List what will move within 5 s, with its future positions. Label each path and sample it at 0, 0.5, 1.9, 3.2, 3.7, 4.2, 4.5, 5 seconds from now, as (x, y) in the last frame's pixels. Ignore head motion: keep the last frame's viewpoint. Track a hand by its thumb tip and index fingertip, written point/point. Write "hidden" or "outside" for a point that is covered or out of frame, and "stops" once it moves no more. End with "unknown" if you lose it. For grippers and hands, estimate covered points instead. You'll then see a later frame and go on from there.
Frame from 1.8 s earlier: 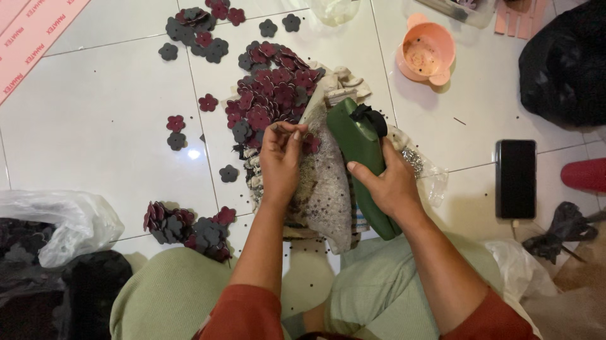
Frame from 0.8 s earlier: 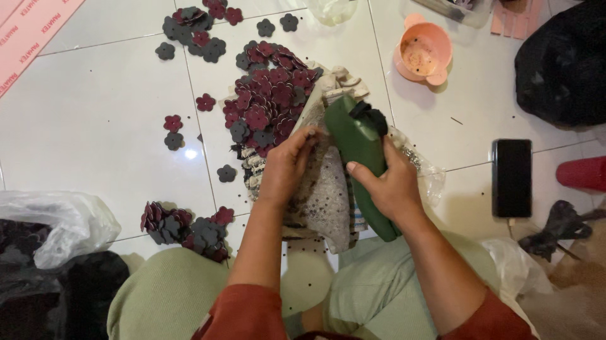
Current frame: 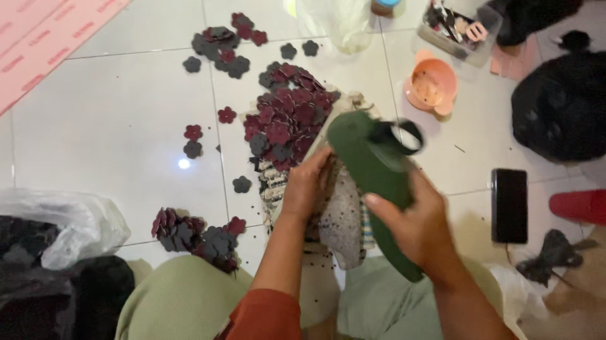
green shoe last: (377, 179) (364, 179) (352, 178) (357, 152) (335, 160) (362, 129) (397, 128) (383, 125)
small metal hole punch: hidden hidden (289, 135) (207, 186) (216, 198) (261, 154) (295, 139) (287, 128)
maroon and grey flower cutout: hidden hidden hidden hidden hidden (283, 156) (311, 144) (309, 142)
left hand: (329, 165)/(332, 147) (328, 167)/(330, 147) (295, 138)/(302, 129) (222, 193)/(213, 190) (223, 214)/(215, 206) (277, 159)/(268, 154) (307, 143)/(298, 140) (288, 126)/(288, 118)
right hand: (376, 202)/(396, 161) (362, 199)/(382, 163) (344, 199)/(367, 155) (348, 164)/(371, 142) (331, 196)/(354, 121) (355, 173)/(355, 142) (408, 129)/(376, 130) (390, 132)/(364, 134)

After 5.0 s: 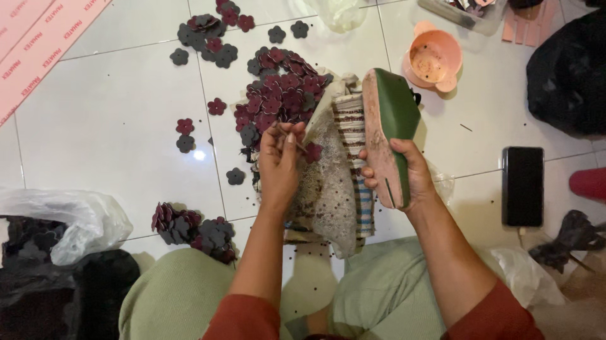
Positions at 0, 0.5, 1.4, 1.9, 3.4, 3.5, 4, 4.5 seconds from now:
green shoe last: (389, 132) (391, 132) (401, 128) (349, 160) (362, 172) (361, 172) (366, 164) (373, 144)
small metal hole punch: (289, 138) (297, 139) hidden hidden (317, 140) (317, 139) (312, 141) hidden
maroon and grey flower cutout: (312, 152) (312, 152) hidden hidden hidden hidden (319, 148) (249, 127)
left hand: (290, 136)/(289, 128) (297, 139)/(296, 134) (319, 150)/(320, 137) (322, 155)/(327, 140) (320, 145)/(319, 134) (319, 145)/(317, 133) (318, 152)/(308, 138) (263, 125)/(254, 118)
right hand: (396, 141)/(369, 140) (395, 140)/(370, 139) (380, 190)/(403, 144) (346, 204)/(379, 144) (362, 215)/(387, 156) (363, 216)/(385, 156) (364, 202)/(396, 149) (364, 182)/(397, 135)

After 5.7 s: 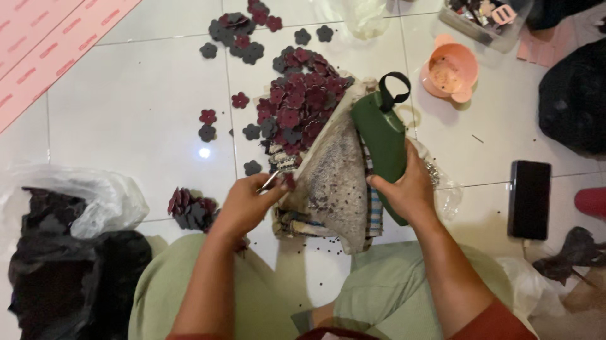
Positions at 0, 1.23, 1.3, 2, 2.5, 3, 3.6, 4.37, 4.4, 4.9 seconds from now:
green shoe last: (383, 146) (382, 149) (383, 149) (385, 146) (386, 146) (536, 224) (497, 149) (473, 176) (404, 167) (365, 191)
small metal hole punch: (269, 181) (307, 147) (309, 148) (315, 149) (331, 161) (336, 154) (339, 151) (335, 150) stops
maroon and grey flower cutout: (287, 180) (329, 162) (329, 162) (329, 162) hidden hidden hidden hidden hidden hidden
left hand: (284, 189)/(277, 191) (312, 151)/(312, 143) (312, 151)/(312, 143) (321, 154)/(323, 148) (330, 165)/(335, 155) (332, 164)/(333, 150) (329, 165)/(335, 148) (332, 165)/(335, 149) (332, 165)/(336, 150) (328, 157)/(328, 144)
right hand: (371, 180)/(404, 137) (374, 182)/(407, 138) (374, 181)/(408, 138) (375, 180)/(404, 138) (375, 181)/(409, 138) (413, 249)/(453, 186) (409, 230)/(454, 171) (376, 220)/(403, 169) (368, 219)/(387, 168) (367, 228)/(392, 175)

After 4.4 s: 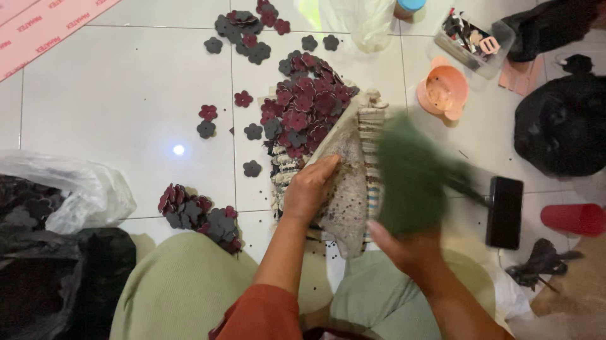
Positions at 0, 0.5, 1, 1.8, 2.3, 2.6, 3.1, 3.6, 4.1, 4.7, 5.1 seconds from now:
green shoe last: (410, 179) (365, 200) (399, 185) (388, 183) (386, 182) (384, 181) (384, 180) (383, 180) (383, 180) (384, 180) (409, 173)
small metal hole punch: (336, 159) (333, 158) (328, 165) (224, 200) (251, 189) (308, 148) (297, 137) (310, 144) (314, 147) (326, 150) (336, 154)
maroon and grey flower cutout: hidden hidden (335, 169) (231, 121) (227, 134) stops
maroon and grey flower cutout: hidden hidden hidden hidden (264, 203) (327, 160) (332, 161) stops
left hand: (332, 173)/(337, 159) (329, 165)/(330, 153) (330, 170)/(326, 154) (234, 227)/(214, 219) (259, 200)/(252, 200) (323, 155)/(319, 157) (308, 139)/(309, 128) (318, 149)/(320, 139) (324, 151)/(326, 147) (331, 157)/(333, 145) (337, 158)/(340, 149)
right hand: (371, 228)/(395, 180) (365, 236)/(391, 186) (383, 211)/(403, 181) (376, 208)/(397, 182) (375, 208)/(398, 179) (374, 208)/(395, 175) (375, 207)/(394, 178) (374, 208)/(394, 177) (374, 209)/(396, 177) (375, 209)/(396, 177) (392, 211)/(417, 178)

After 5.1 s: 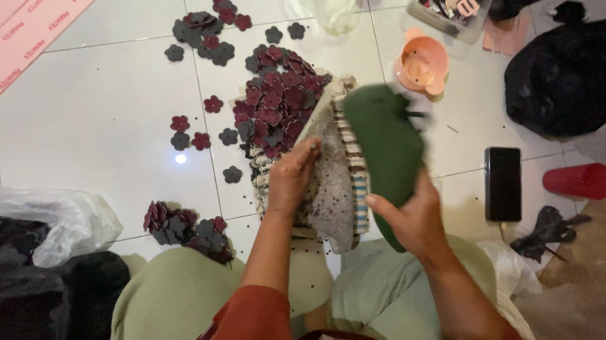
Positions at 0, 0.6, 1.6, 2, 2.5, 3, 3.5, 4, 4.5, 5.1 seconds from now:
green shoe last: (388, 156) (352, 167) (340, 165) (355, 176) (356, 182) (368, 164) stops
small metal hole punch: (313, 146) hidden hidden hidden hidden (304, 145) (207, 206) (208, 205) (312, 142) (294, 136)
left hand: (315, 150)/(316, 140) (312, 157)/(318, 140) (315, 161)/(319, 147) (313, 149)/(314, 132) (293, 151)/(293, 144) (307, 147)/(301, 144) (215, 229)/(199, 221) (218, 230)/(206, 221) (304, 153)/(311, 139) (298, 140)/(300, 132)
right hand: (374, 198)/(397, 160) (351, 211)/(383, 154) (343, 210)/(365, 161) (353, 215)/(385, 163) (355, 216)/(380, 165) (361, 196)/(384, 154) stops

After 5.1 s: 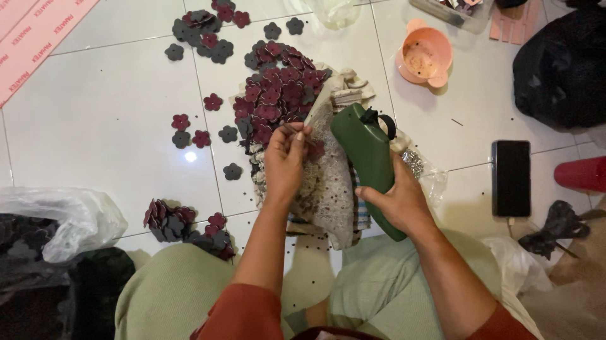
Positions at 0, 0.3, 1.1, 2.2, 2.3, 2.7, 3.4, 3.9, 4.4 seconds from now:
green shoe last: (366, 161) (366, 160) (367, 156) (346, 160) (358, 159) (342, 157) (364, 174) (388, 145) (382, 146)
small metal hole punch: (294, 131) (297, 137) (315, 142) hidden hidden hidden hidden (310, 139) (208, 201)
maroon and grey flower cutout: (315, 149) (315, 149) (315, 149) (315, 149) (315, 149) (315, 149) (315, 149) (318, 143) (186, 87)
left hand: (299, 135)/(300, 127) (297, 138)/(300, 132) (316, 149)/(316, 138) (321, 152)/(322, 133) (322, 151)/(323, 134) (321, 153)/(322, 139) (295, 140)/(293, 129) (311, 143)/(307, 135) (220, 219)/(202, 216)
right hand: (361, 192)/(385, 146) (360, 193)/(387, 147) (363, 194)/(390, 146) (349, 200)/(373, 149) (358, 204)/(385, 151) (344, 200)/(376, 142) (363, 205)/(386, 164) (378, 171)/(386, 156) (371, 172)/(380, 158)

